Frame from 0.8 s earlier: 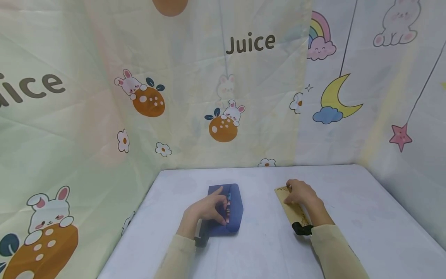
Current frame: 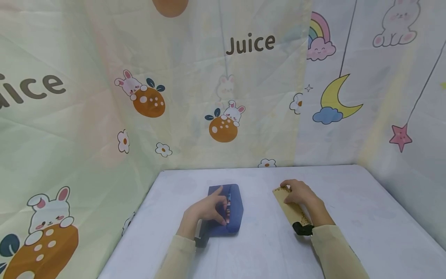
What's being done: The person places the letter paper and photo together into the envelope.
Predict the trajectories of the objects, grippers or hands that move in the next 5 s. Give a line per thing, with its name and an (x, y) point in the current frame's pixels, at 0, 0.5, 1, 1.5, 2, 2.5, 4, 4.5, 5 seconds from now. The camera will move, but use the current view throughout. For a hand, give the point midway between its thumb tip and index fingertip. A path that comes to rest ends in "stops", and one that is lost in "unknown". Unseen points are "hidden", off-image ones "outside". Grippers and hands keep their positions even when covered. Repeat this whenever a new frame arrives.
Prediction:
folded tan letter paper: (291, 207) (288, 207) (284, 198) (282, 194) (278, 190) (273, 188) (272, 186) stops
right hand: (285, 195) (285, 195) (283, 190) (282, 187) (281, 183) (275, 181) stops

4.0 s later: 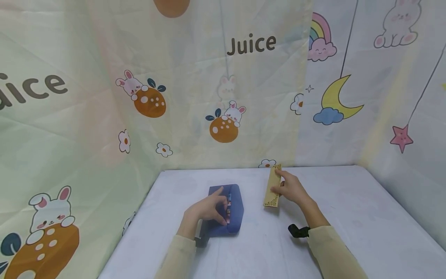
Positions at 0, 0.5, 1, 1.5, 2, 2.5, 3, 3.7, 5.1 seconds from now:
folded tan letter paper: (272, 186) (272, 186) (270, 185) (265, 183) (261, 184) (250, 190) (248, 191) stops
right hand: (276, 180) (276, 180) (274, 180) (269, 178) (265, 179) (253, 185) (251, 186) stops

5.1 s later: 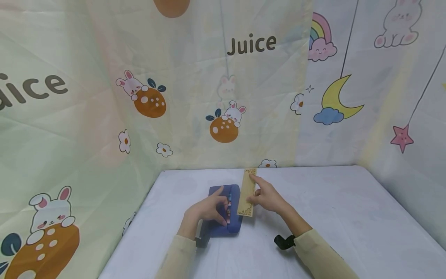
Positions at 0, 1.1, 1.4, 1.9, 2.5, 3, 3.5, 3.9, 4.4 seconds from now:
folded tan letter paper: (247, 193) (246, 193) (246, 193) (245, 195) (243, 196) (242, 198) stops
right hand: (250, 187) (250, 188) (250, 188) (248, 189) (246, 191) (245, 192) stops

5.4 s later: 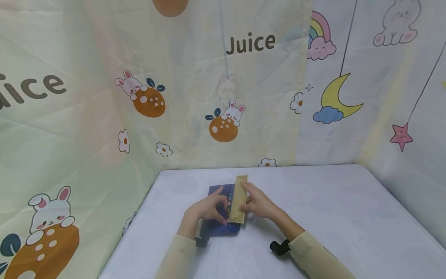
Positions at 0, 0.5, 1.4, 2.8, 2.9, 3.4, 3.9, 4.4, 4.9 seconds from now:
folded tan letter paper: (238, 200) (237, 202) (235, 204) (234, 207) stops
right hand: (241, 195) (240, 197) (238, 199) (236, 203) (236, 203) (236, 204) stops

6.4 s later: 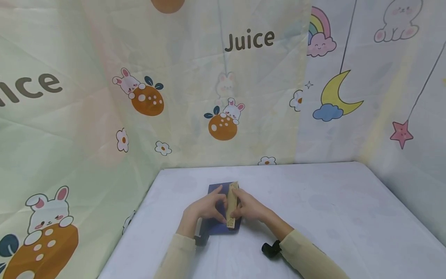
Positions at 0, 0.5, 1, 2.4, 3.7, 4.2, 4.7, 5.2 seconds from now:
right hand: (232, 202) (232, 200) (230, 204) (231, 206) (230, 205) (230, 206) (228, 208) (227, 210)

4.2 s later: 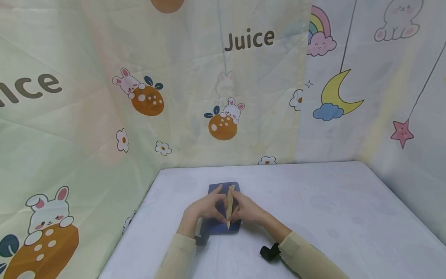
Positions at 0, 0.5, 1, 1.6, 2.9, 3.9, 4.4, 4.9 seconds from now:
right hand: (230, 206) (228, 208) (227, 210) (228, 209) (227, 209) (235, 201) (238, 197) (238, 196)

